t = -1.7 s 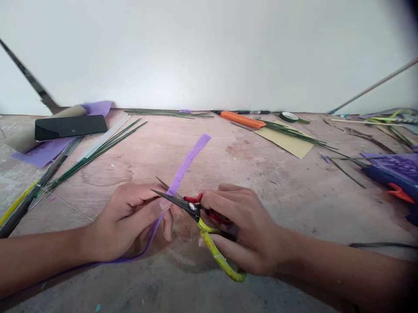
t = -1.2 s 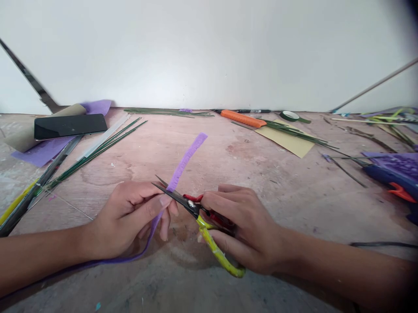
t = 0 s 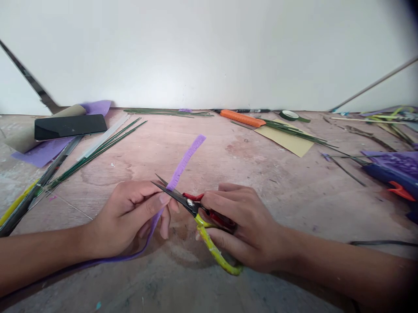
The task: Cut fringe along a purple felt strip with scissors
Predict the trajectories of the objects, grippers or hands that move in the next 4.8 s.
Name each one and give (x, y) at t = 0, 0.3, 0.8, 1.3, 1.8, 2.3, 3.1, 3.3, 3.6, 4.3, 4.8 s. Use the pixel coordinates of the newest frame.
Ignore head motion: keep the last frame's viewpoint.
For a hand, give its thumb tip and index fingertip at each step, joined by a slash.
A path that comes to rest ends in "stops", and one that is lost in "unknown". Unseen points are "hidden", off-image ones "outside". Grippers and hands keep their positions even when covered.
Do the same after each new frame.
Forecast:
left hand: (171, 194)/(178, 214) (175, 198)/(182, 220) (169, 192)/(182, 209) (171, 192)/(184, 212) (174, 200)/(184, 216) (171, 195)/(182, 211) (172, 197)/(177, 224) (168, 197)/(178, 215) (172, 203)/(178, 224) (170, 195)/(186, 210) (169, 200)/(183, 217)

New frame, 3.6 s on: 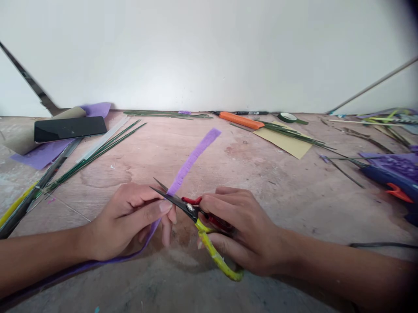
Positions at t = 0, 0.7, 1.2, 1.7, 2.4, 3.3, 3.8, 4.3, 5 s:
left hand: (171, 205)/(177, 226) (169, 197)/(185, 212) (168, 202)/(182, 219) (169, 206)/(175, 228) (166, 200)/(180, 216) (170, 206)/(176, 229) (173, 207)/(177, 233) (167, 199)/(178, 219) (170, 201)/(186, 218)

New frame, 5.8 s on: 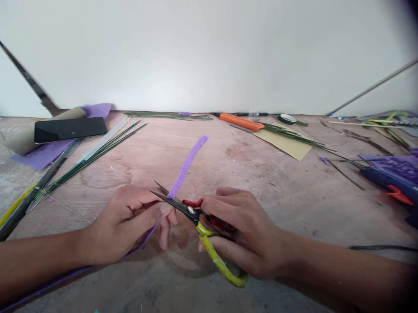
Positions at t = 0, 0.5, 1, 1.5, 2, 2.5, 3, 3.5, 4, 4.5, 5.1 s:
left hand: (172, 205)/(174, 231) (168, 201)/(182, 218) (170, 204)/(182, 227) (171, 207)/(178, 230) (170, 202)/(181, 216) (171, 202)/(173, 223) (170, 201)/(180, 220) (171, 204)/(183, 224) (170, 199)/(181, 218) (172, 202)/(182, 220) (173, 205)/(178, 229)

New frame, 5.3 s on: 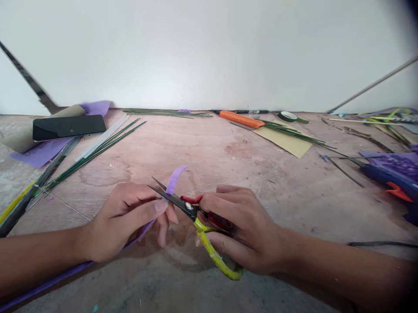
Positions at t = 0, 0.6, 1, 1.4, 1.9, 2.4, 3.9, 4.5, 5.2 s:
left hand: (169, 202)/(176, 224) (168, 196)/(177, 215) (169, 196)/(177, 218) (170, 202)/(176, 223) (171, 203)/(178, 226) (170, 202)/(182, 221) (170, 201)/(176, 224) (170, 203)/(175, 226) (169, 200)/(180, 219)

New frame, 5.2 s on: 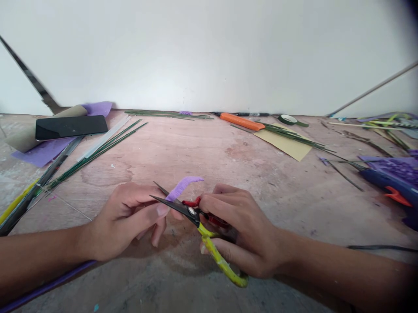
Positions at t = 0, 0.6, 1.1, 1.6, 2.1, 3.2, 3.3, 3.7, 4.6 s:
left hand: (171, 201)/(181, 220) (172, 204)/(178, 226) (173, 206)/(173, 231) (170, 202)/(176, 224) (168, 196)/(176, 214) (172, 200)/(164, 233) (172, 200)/(166, 232) (174, 200)/(166, 233) (170, 197)/(176, 220)

